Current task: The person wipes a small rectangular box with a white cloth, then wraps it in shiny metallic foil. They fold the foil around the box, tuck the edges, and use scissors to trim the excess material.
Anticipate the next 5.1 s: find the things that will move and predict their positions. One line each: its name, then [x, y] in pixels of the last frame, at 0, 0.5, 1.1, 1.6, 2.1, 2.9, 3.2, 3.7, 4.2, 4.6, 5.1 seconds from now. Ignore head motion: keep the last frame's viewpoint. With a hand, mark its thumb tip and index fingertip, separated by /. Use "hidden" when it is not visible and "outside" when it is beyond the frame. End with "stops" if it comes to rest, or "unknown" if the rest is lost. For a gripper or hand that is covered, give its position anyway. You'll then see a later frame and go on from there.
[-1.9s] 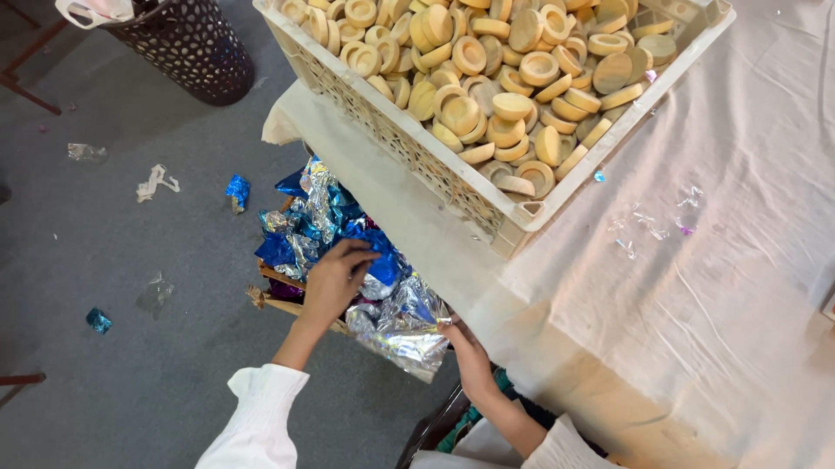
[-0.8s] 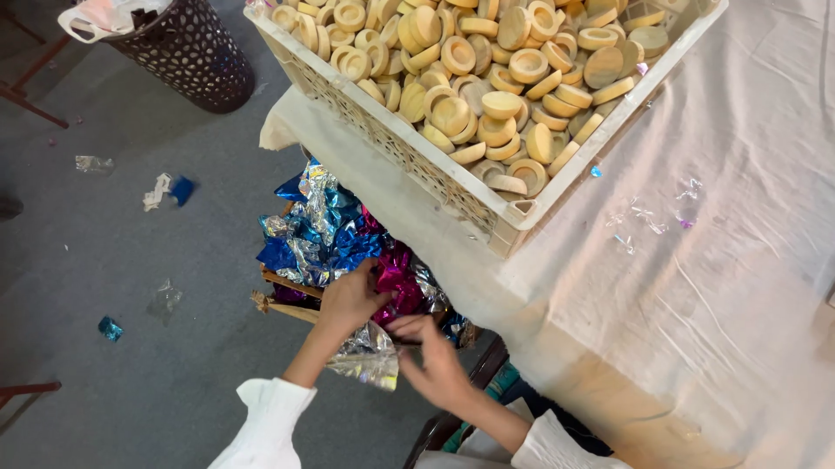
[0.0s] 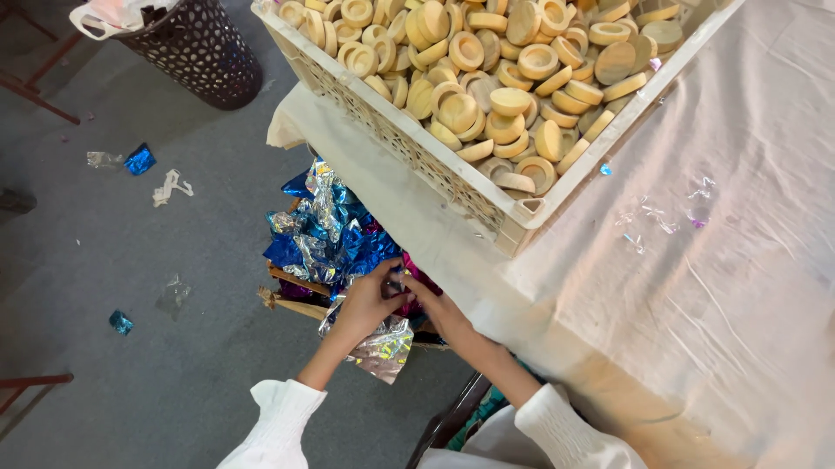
pink and silver foil sheet: [378, 341] [385, 334] [375, 320] [375, 327] [381, 300] [377, 310] [367, 323] [374, 314] [360, 307] [390, 355] [411, 349]
left hand: [408, 298]/[401, 261] [389, 297]/[399, 262] [383, 268]/[381, 261] [383, 266]/[386, 266] [372, 263]/[387, 267] [396, 297]/[397, 280] [396, 298]/[400, 283] [409, 291]/[391, 261] [391, 285]/[371, 256] [399, 286]/[412, 285] [418, 295]/[435, 271]
right hand: [422, 296]/[409, 271] [432, 293]/[433, 258] [448, 289]/[450, 267] [455, 281]/[445, 258] [424, 296]/[429, 272] [429, 305]/[410, 276] [429, 296]/[414, 275] [423, 287]/[421, 264] [435, 283]/[430, 265] [418, 311]/[432, 276] [448, 321]/[457, 291]

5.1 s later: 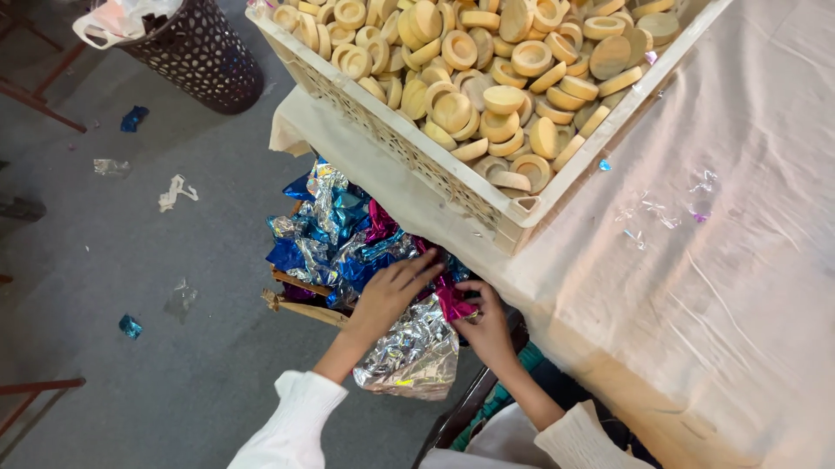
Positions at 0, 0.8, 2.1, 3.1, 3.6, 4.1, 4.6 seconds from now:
pink and silver foil sheet: [415, 345] [445, 342] [428, 362] [428, 357] [428, 357] [422, 369] [437, 426]
left hand: [420, 291]/[435, 267] [437, 287]/[443, 270] [429, 291]/[438, 282] [431, 292]/[432, 287] [428, 303]/[443, 283] [438, 303]/[445, 297] [433, 309]/[442, 287]
right hand: [452, 317]/[460, 286] [502, 315]/[488, 293] [462, 354]/[458, 344] [463, 322]/[474, 345] [463, 319]/[468, 325] [467, 319]/[464, 316] [464, 405]/[459, 389]

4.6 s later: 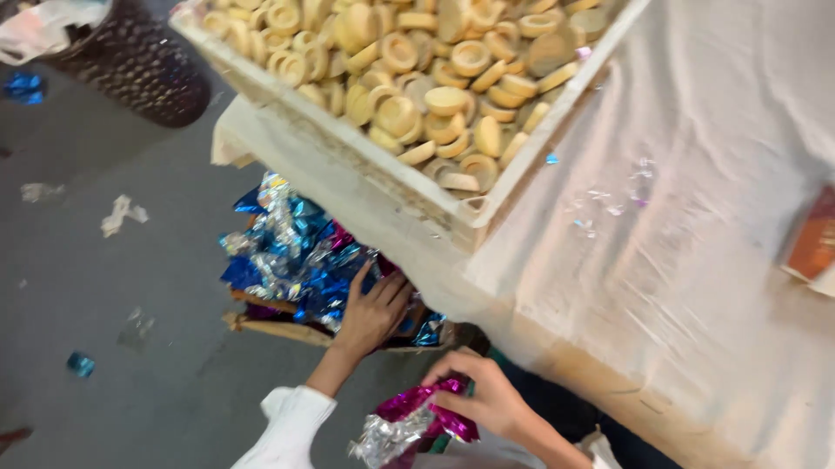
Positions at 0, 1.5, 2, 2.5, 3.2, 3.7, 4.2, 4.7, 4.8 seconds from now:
pink and silver foil sheet: [411, 423] outside outside outside outside outside outside outside outside
left hand: [402, 307]/[409, 284] outside outside outside outside outside outside outside outside
right hand: [437, 399]/[431, 384] outside outside outside outside outside outside outside outside

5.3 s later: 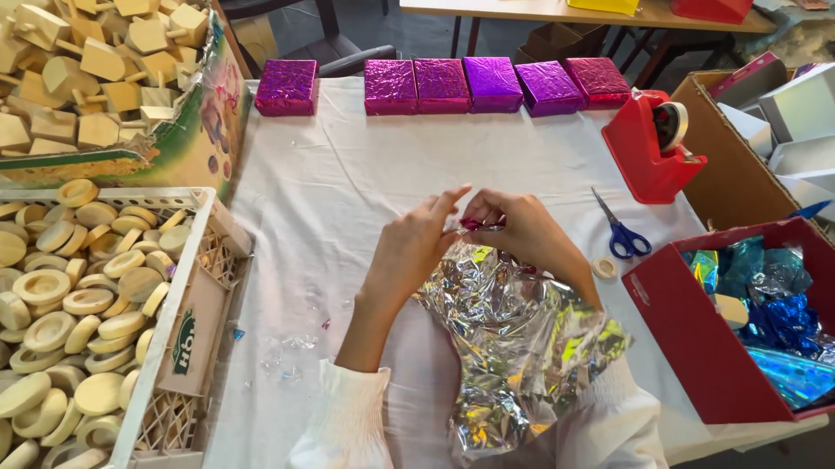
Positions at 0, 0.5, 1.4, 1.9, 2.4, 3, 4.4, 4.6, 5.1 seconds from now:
pink and silver foil sheet: [515, 336] [486, 332] [502, 339] [499, 339] [484, 337] [464, 353] [474, 322] [473, 322] [465, 301]
left hand: [462, 238]/[463, 180] [460, 245]/[447, 186] [450, 240]/[438, 197] [451, 238]/[435, 192] [453, 249]/[438, 199] [453, 253]/[439, 203] [425, 221]/[423, 211] [406, 210]/[402, 203] [461, 246]/[439, 172]
right hand: [471, 240]/[473, 220] [471, 236]/[471, 215] [459, 229]/[457, 215] [460, 219]/[454, 214] [457, 214]/[459, 211] [456, 215]/[455, 210] [478, 208]/[481, 205] [487, 208]/[492, 199] [476, 214]/[481, 193]

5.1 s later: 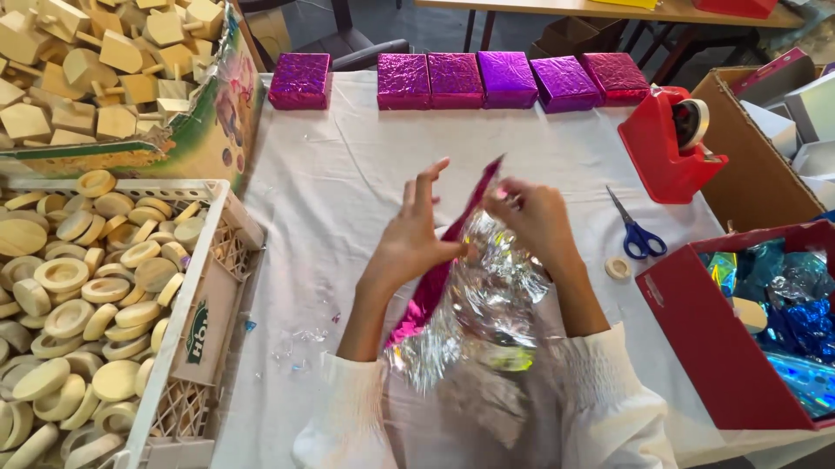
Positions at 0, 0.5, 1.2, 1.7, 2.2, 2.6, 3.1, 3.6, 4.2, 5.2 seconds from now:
pink and silver foil sheet: [472, 300] [486, 224] [521, 318] [504, 318] [485, 312] [482, 303] [493, 317] [474, 307] [481, 319] [453, 302]
left hand: [470, 243]/[449, 168] [440, 210]/[432, 208] [476, 233]/[461, 181] [461, 198]/[434, 172] [429, 197]/[418, 180] [382, 202]/[371, 184] [419, 238]/[417, 215] [420, 219]/[408, 223] [472, 257]/[451, 229] [474, 266]/[424, 209]
right hand: [485, 212]/[491, 191] [540, 166]/[542, 159] [501, 200]/[504, 189] [486, 204]/[494, 197] [471, 222]/[488, 174] [500, 203]/[498, 183] [498, 204]/[509, 187] [476, 225]/[486, 183] [461, 250]/[461, 209] [514, 231]/[509, 219]

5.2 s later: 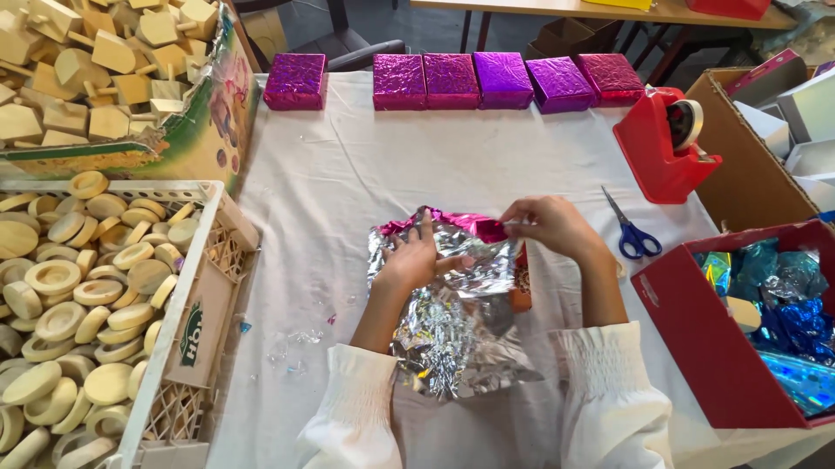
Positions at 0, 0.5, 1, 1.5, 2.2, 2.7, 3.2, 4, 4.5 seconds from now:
pink and silver foil sheet: [450, 302] [473, 286] [416, 286] [410, 281] [474, 307] [466, 297] [464, 279] [459, 260] [460, 258]
small red and white box: [521, 280] [513, 276] [505, 273] [495, 253] [455, 254] [462, 243] [474, 258] [467, 266] [471, 260]
white cloth: hidden [554, 233] [584, 223] stops
left hand: [471, 266]/[422, 210] [460, 254]/[409, 212] [414, 253]/[350, 210] [420, 258]/[365, 212] [454, 276]/[439, 218] [416, 237]/[418, 211] [414, 224]/[418, 206] [417, 221]/[420, 210] [419, 200]/[424, 202]
right hand: [511, 231]/[506, 219] [559, 219]/[573, 192] [494, 253]/[495, 231] [514, 263]/[523, 228] [479, 266]/[482, 222] [488, 275]/[486, 241] [487, 307]/[487, 241] [492, 309]/[471, 246] [492, 303]/[476, 244]

